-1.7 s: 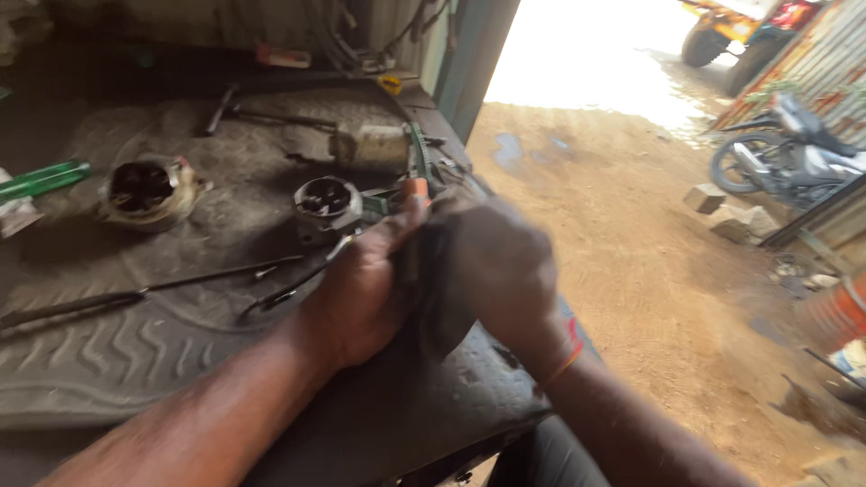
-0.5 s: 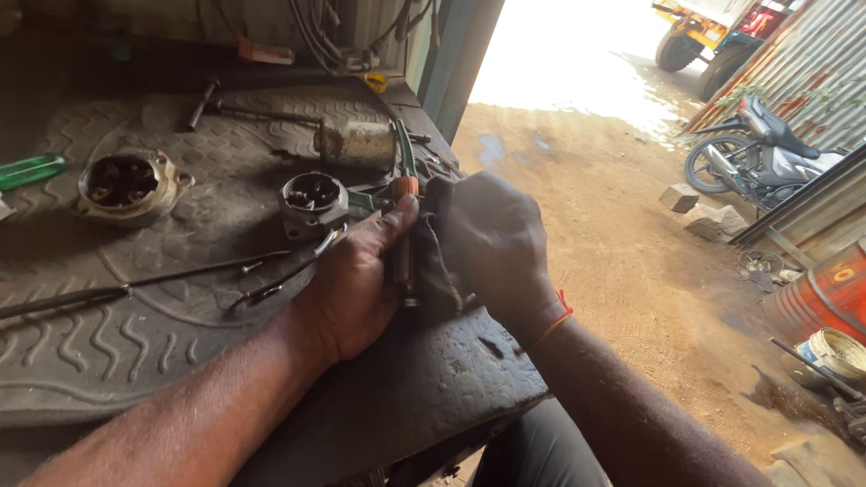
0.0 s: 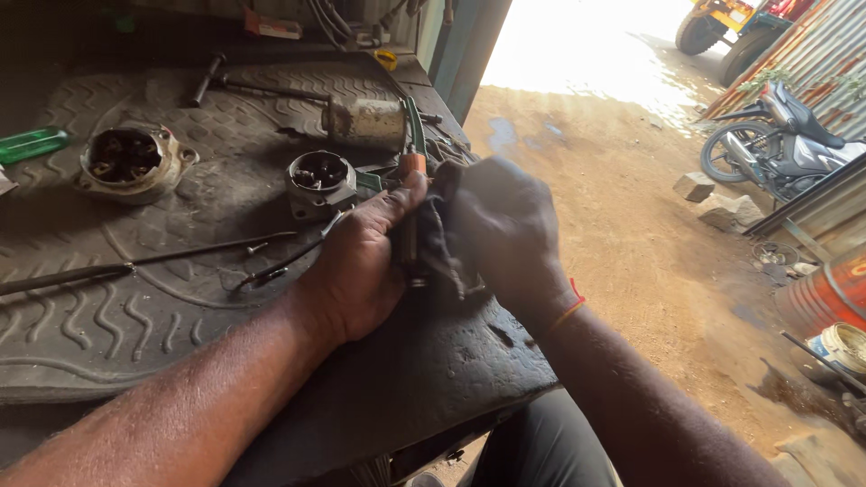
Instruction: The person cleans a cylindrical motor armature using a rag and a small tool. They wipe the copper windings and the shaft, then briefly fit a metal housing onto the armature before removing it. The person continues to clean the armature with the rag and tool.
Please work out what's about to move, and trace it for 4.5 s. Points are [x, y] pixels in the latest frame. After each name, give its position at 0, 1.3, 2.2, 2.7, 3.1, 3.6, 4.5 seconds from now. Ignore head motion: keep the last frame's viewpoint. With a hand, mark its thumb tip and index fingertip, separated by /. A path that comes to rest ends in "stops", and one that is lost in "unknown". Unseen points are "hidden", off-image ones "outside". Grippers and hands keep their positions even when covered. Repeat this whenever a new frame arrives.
motor armature with copper commutator: [411, 223] [439, 223] [444, 226] [417, 228] stops
dark dirty rag: [444, 243] [440, 290] [486, 268] [436, 263] [440, 265] [429, 258] [486, 281]
left hand: [412, 176]/[440, 195] [444, 187]/[467, 194] [429, 177]/[467, 191] [395, 167]/[442, 181] [401, 167]/[447, 202] [399, 165]/[446, 200] [421, 171]/[443, 211]
right hand: [455, 193]/[461, 211] [451, 252]/[460, 223] [511, 211]/[500, 207] [441, 237]/[441, 224] [436, 208]/[436, 203] [436, 211]/[430, 202] [523, 231]/[506, 223]

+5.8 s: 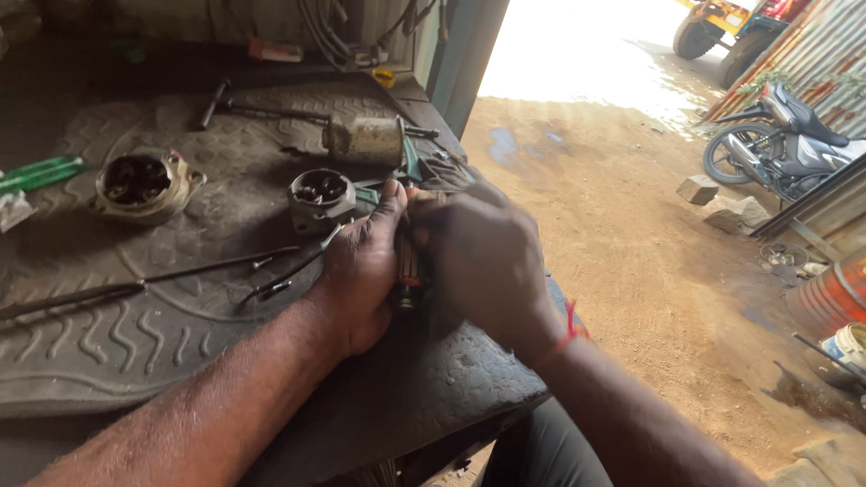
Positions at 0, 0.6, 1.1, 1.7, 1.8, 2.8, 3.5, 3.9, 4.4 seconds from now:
motor armature with copper commutator: [409, 252] [415, 241] [423, 249] [322, 178] [284, 158] [357, 192] [468, 326] [463, 306] [479, 325]
dark dirty rag: [440, 277] [425, 292] [446, 345] [511, 227] [480, 213] [317, 321] stops
thin metal blade tool: [369, 183] [369, 183] [369, 183] [369, 183] [369, 183] [369, 183] [369, 183] [422, 168] [498, 147]
left hand: [396, 188]/[435, 207] [394, 188]/[436, 201] [410, 190]/[438, 217] [353, 158]/[352, 128] [314, 132]/[314, 101] [388, 204]/[380, 156] [480, 352]/[492, 238] [472, 333]/[479, 220] [485, 364]/[491, 255]
right hand: [419, 237]/[415, 224] [419, 283]/[412, 261] [471, 341]/[467, 328] [583, 176]/[566, 145] [545, 164]/[536, 131] [398, 330]/[401, 302] [488, 225]/[483, 220] [387, 190]/[364, 178] [472, 164]/[470, 149]

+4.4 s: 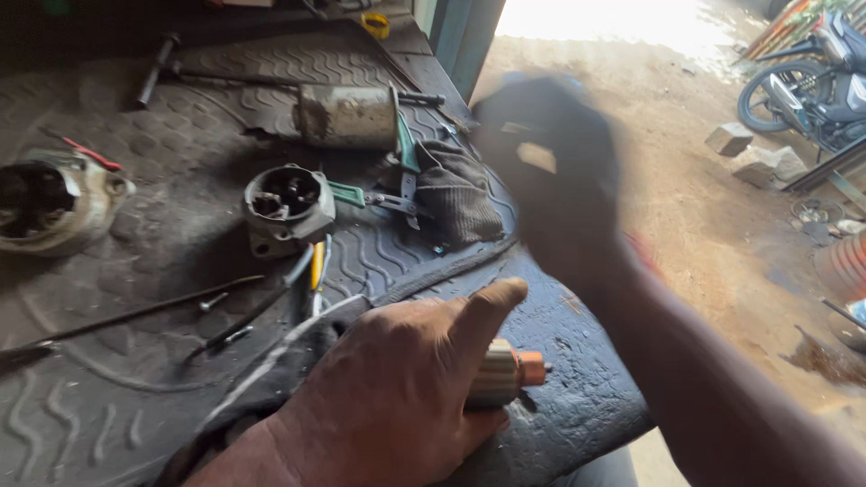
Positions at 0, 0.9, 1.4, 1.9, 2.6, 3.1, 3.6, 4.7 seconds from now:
motor armature with copper commutator: [494, 373] [493, 373] [490, 370] [486, 366] [484, 365] [481, 363] stops
thin metal blade tool: [521, 130] [629, 347] [595, 351] [577, 343] [605, 338] [575, 342] [575, 342] [578, 356]
left hand: [501, 420]/[510, 281] [503, 419]/[524, 285] [502, 423]/[519, 278] [505, 419]/[511, 267] [505, 419]/[507, 270] [504, 420]/[504, 264] [501, 417]/[500, 263] [486, 414]/[484, 343]
right hand: [484, 150]/[480, 128] [623, 353]/[604, 324] [577, 362]/[573, 348] [558, 355]/[553, 347] [584, 347]/[582, 338] [557, 354]/[550, 342] [558, 354]/[552, 343] [546, 371]/[546, 361]

